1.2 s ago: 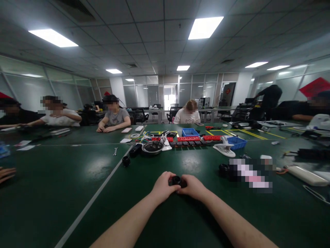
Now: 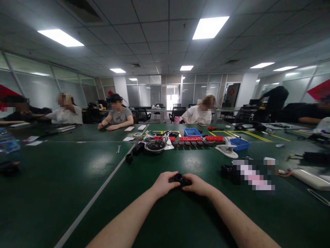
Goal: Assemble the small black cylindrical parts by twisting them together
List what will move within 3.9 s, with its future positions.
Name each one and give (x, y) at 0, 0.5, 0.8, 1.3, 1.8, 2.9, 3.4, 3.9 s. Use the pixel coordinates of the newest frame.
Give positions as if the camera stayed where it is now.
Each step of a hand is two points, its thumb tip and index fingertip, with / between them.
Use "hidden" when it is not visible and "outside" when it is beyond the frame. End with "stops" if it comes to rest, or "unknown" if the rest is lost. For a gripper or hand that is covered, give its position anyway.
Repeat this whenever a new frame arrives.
right hand: (184, 190)/(182, 184) (178, 188)/(179, 177) (183, 189)/(183, 183) (179, 189)/(178, 176) (177, 188)/(183, 182) (182, 188)/(179, 180) (177, 189)/(181, 180) (179, 189)/(182, 182)

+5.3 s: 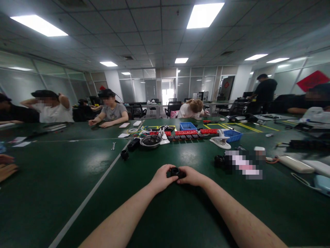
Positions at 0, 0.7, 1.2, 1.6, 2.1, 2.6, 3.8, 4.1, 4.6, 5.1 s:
right hand: (178, 182)/(178, 176) (179, 182)/(177, 175) (178, 182)/(176, 175) (174, 180)/(178, 175) (180, 182)/(176, 174) (174, 181)/(175, 172) (174, 176)/(177, 172) (175, 181)/(174, 170) (174, 178)/(177, 171) (172, 176)/(173, 167)

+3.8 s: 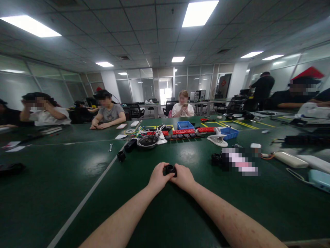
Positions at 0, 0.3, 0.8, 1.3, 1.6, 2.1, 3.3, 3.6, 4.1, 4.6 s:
black cylindrical fitting body: (169, 169) (170, 170) (169, 170) (168, 173) (170, 173) (160, 167) (136, 162) (134, 162) (129, 156) (129, 156)
black threaded ring nut: (173, 171) (174, 171) (173, 171) (173, 170) (181, 159) (180, 164) (178, 168) (178, 168) (165, 168) (149, 162)
left hand: (172, 174)/(171, 166) (172, 175)/(172, 165) (173, 175)/(171, 167) (172, 178)/(170, 173) (173, 178)/(170, 171) (164, 170)/(159, 166) (142, 161)/(138, 161) (141, 160)/(139, 162) (163, 166)/(160, 155) (152, 165)/(150, 158)
right hand: (171, 176)/(174, 172) (172, 181)/(171, 170) (170, 178)/(173, 171) (168, 176)/(170, 167) (178, 159)/(178, 159) (178, 168)/(181, 160) (177, 172)/(178, 165) (176, 172)/(180, 162) (172, 173)/(172, 168) (172, 174)/(172, 170)

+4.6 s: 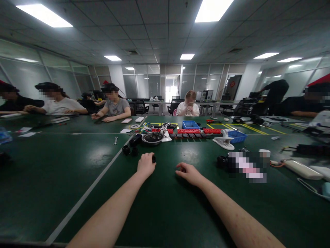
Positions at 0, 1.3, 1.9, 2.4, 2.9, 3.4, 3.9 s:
left hand: (156, 162)/(154, 154) (138, 149)/(137, 144) (137, 149)/(136, 144) (138, 150)/(136, 146) (139, 149)/(137, 146) (177, 173)/(175, 160) (179, 177)/(177, 165)
right hand: (177, 172)/(176, 168) (176, 174)/(176, 172) (176, 174)/(176, 172) (176, 174)/(176, 172) (176, 174)/(176, 172) (178, 165)/(180, 170) (214, 143)/(219, 137)

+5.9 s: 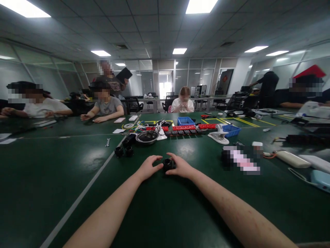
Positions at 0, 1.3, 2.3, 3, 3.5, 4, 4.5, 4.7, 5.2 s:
left hand: (163, 163)/(163, 157) (171, 169)/(170, 160) (171, 171)/(172, 161) (173, 171)/(171, 161) (172, 168)/(170, 161) (171, 170)/(173, 161) (172, 170)/(171, 162) stops
right hand: (167, 174)/(166, 154) (169, 175)/(168, 166) (173, 176)/(170, 167) (170, 178)/(170, 164) (171, 175)/(174, 170) (175, 176)/(172, 170) (168, 175)/(171, 164) (174, 175)/(172, 170) (167, 174)/(174, 166)

